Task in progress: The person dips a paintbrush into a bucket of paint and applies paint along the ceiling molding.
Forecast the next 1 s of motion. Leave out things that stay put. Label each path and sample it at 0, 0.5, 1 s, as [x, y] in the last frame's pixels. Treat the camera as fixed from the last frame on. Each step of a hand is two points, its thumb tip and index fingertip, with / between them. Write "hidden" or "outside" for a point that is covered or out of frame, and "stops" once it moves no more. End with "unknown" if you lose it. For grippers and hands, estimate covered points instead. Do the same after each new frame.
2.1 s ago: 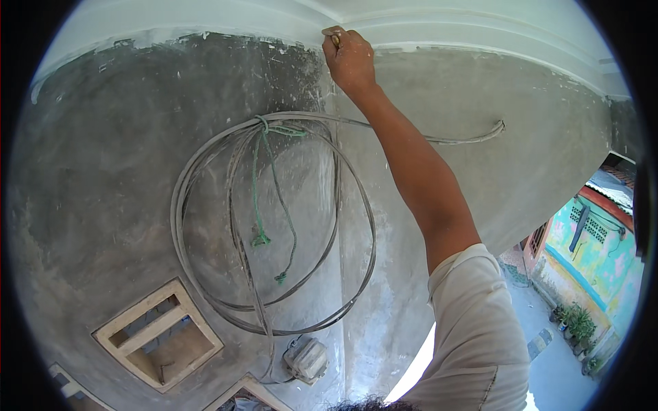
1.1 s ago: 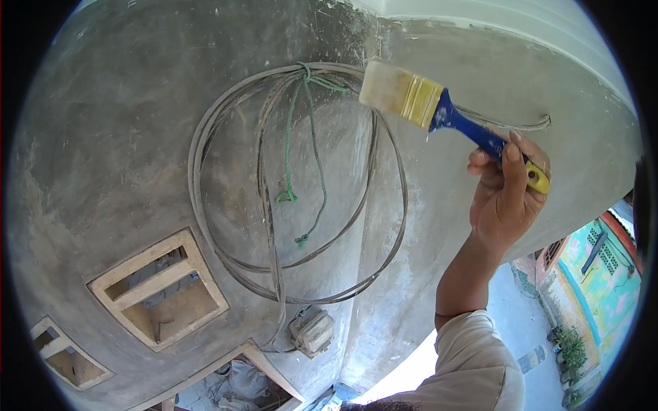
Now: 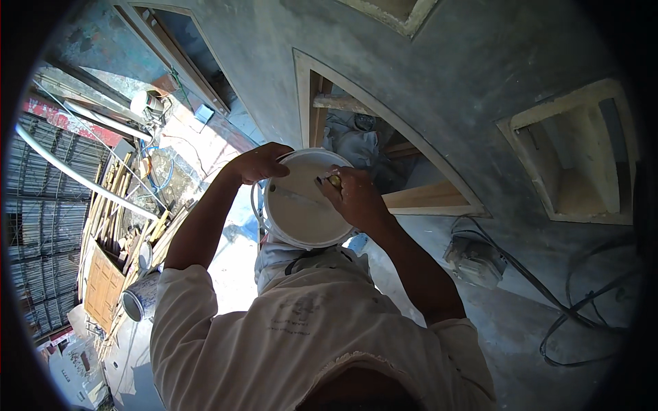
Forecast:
blue-handled paintbrush: [331, 181] [359, 207] [359, 223]
right hand: [325, 185]/[327, 176] [380, 207]/[376, 204] [373, 250]/[375, 234]

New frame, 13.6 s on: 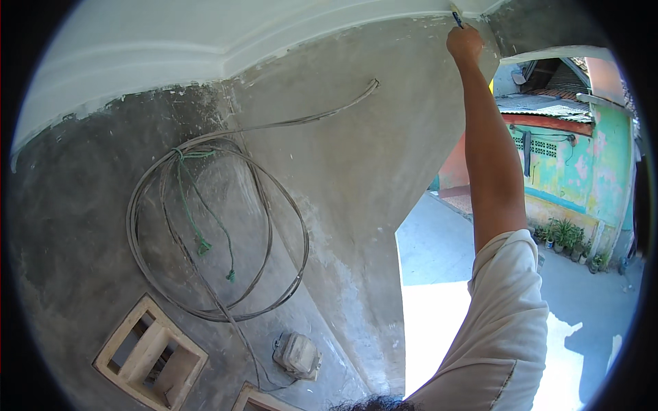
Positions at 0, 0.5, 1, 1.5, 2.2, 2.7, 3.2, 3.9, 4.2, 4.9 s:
blue-handled paintbrush: [456, 17] [371, 66] outside outside outside outside outside outside outside [177, 333]
right hand: [455, 28]/[458, 29] [393, 93]/[384, 79] outside outside outside outside outside outside outside [211, 333]/[199, 321]

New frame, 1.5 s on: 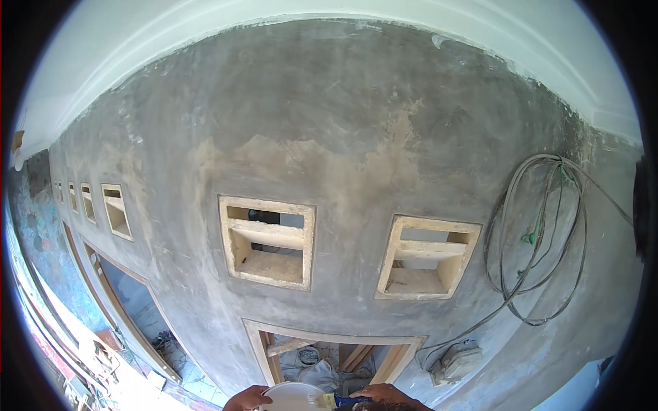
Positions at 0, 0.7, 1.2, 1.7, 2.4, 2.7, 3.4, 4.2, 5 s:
blue-handled paintbrush: [342, 401] [313, 402] [311, 403] [328, 409] [334, 406] [365, 388] [487, 270] [577, 83] [597, 116]
white paint bucket with green label: [295, 399] outside outside outside [300, 408] [293, 391] [297, 385] hidden hidden
left hand: [274, 401]/[278, 393] [280, 405]/[287, 399] [280, 405]/[287, 398] [276, 407]/[286, 397] [274, 406]/[277, 398] [268, 406]/[273, 394] [265, 397]/[268, 387] [262, 410]/[266, 401] [257, 400]/[256, 393]
right hand: [355, 410]/[344, 394] [321, 398]/[323, 399] [325, 404]/[324, 402] outside/[340, 406] outside/[345, 404] [346, 409]/[340, 399] [504, 293]/[503, 279] [585, 102]/[583, 95] [592, 130]/[595, 126]

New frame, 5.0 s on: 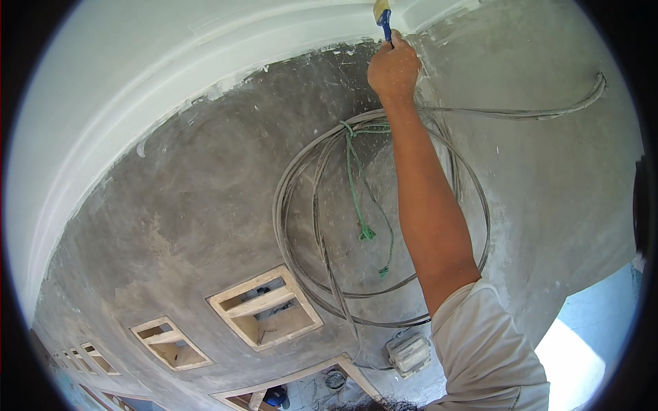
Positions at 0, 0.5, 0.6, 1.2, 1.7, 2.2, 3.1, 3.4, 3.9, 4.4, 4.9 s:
blue-handled paintbrush: [386, 22] [367, 27] [417, 30] [293, 31] [273, 39] [162, 99] [286, 40] [419, 33] [258, 136] outside outside
right hand: [387, 44]/[394, 34] [382, 47]/[381, 38] [423, 46]/[425, 42] [301, 63]/[308, 48] [292, 62]/[295, 46] [187, 135]/[192, 113] [307, 64]/[304, 48] [419, 48]/[426, 41] [296, 173]/[284, 143] outside outside

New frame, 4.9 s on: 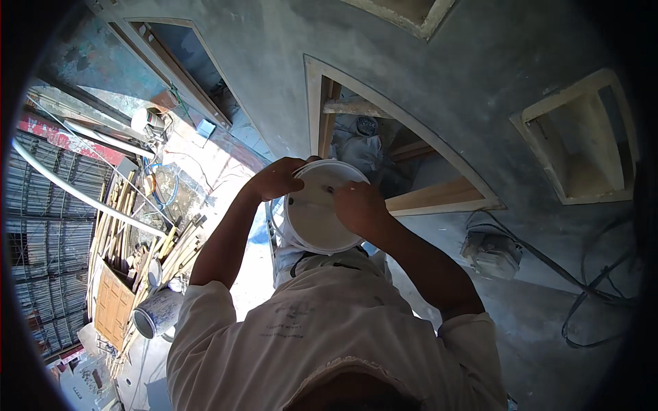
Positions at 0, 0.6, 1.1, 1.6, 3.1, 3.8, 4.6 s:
blue-handled paintbrush: [331, 190] [356, 210] [356, 215] hidden hidden hidden hidden
white paint bucket with green label: [324, 207] [324, 204] [312, 200] [326, 172] [329, 172] [330, 161] [331, 158]
left hand: [299, 188]/[309, 174] [295, 187]/[308, 173] [288, 185]/[296, 175] [292, 172]/[298, 164] [290, 175]/[302, 166] [287, 168]/[297, 160] [286, 164]/[296, 156]
right hand: [340, 200]/[342, 202] [374, 228]/[373, 209] [377, 234]/[372, 219] [378, 236]/[381, 228] unknown

